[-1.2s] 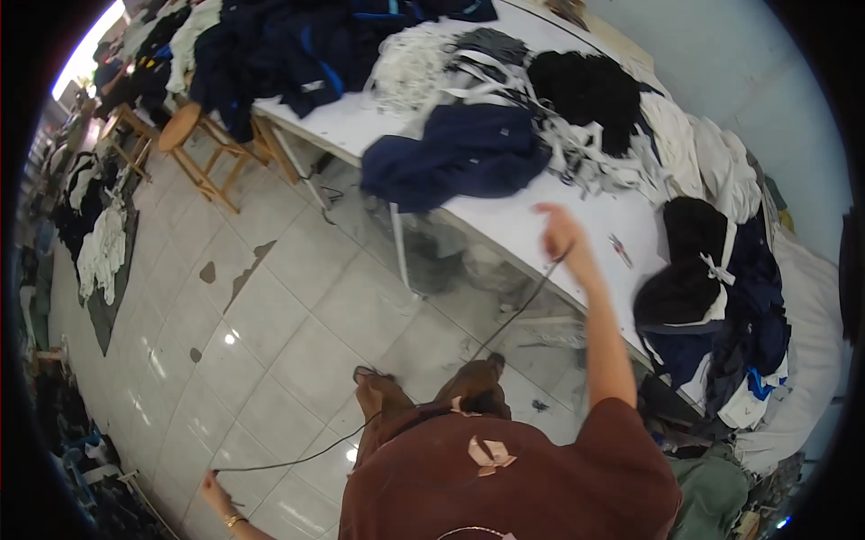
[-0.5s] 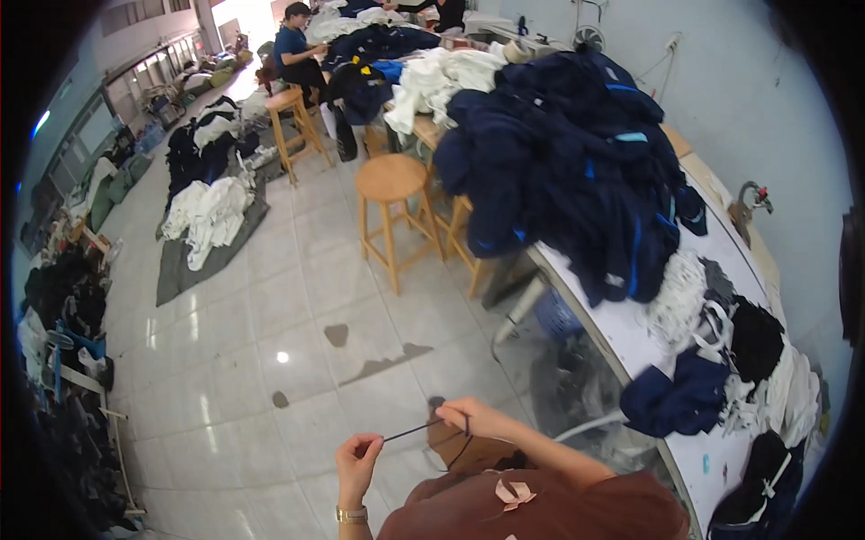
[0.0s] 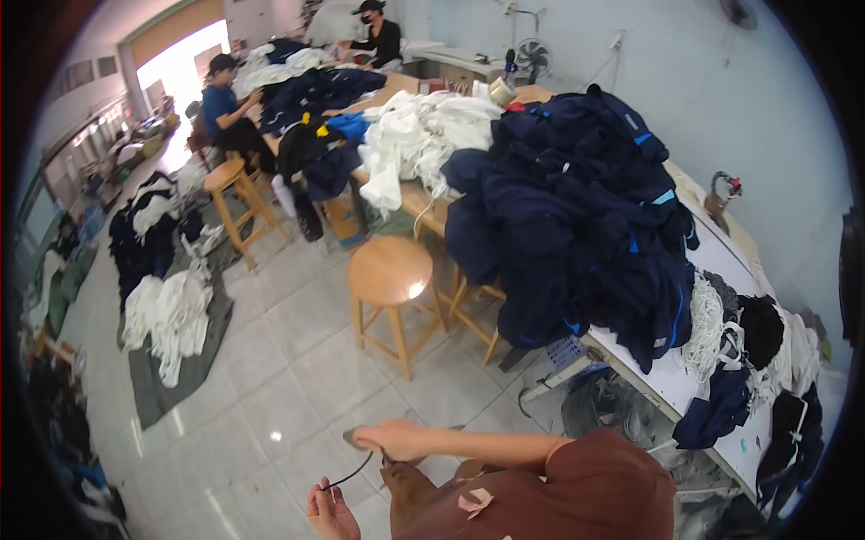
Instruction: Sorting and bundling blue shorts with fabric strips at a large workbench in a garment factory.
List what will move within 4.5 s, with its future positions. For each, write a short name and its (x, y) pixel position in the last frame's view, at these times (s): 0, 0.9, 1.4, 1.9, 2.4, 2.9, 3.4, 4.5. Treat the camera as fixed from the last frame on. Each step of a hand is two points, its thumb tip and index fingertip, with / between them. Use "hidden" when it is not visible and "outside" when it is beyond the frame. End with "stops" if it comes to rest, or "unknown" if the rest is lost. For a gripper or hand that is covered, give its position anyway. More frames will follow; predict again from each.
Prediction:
dark navy drawstring: (353, 472) hidden hidden (371, 325) (536, 396) outside outside hidden
thin metal threading rod: hidden hidden (544, 60) (537, 166) (650, 435) outside hidden hidden
left hand: (321, 492)/(321, 486) (321, 404)/(318, 405) (335, 369)/(330, 377) (383, 323)/(383, 326) (553, 420)/(573, 395) outside outside unknown
right hand: (366, 445)/(366, 443) (528, 71)/(531, 71) (558, 48)/(559, 49) (527, 187)/(538, 179) (613, 411)/(613, 408) outside outside unknown

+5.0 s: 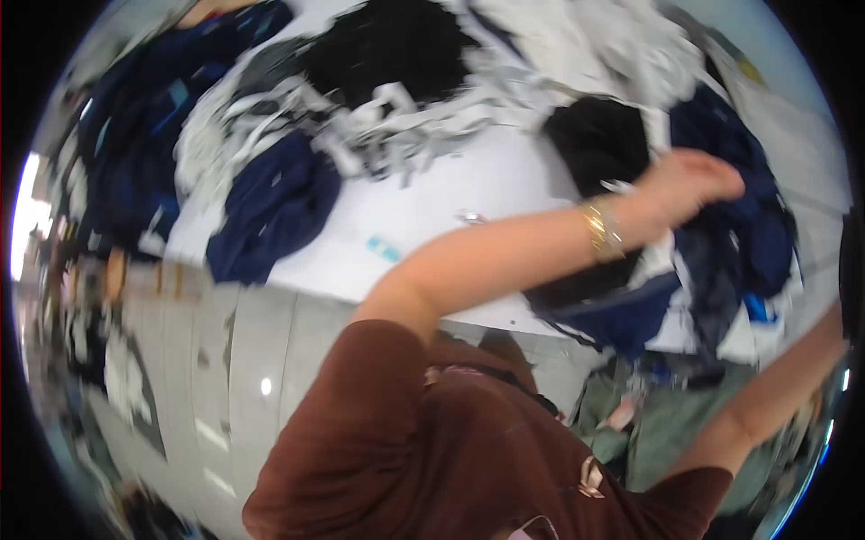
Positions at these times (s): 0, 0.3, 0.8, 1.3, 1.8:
dark navy drawstring: (574, 335) (533, 294) (526, 283) (447, 269) (531, 283)
thin metal threading rod: hidden hidden (447, 17) (258, 23) outside
navy blue shorts: (274, 205) (274, 205) (212, 210) (139, 3) (360, 37)
left hand: (748, 193)/(740, 189) (578, 229)/(559, 211) (235, 201)/(222, 194) unknown

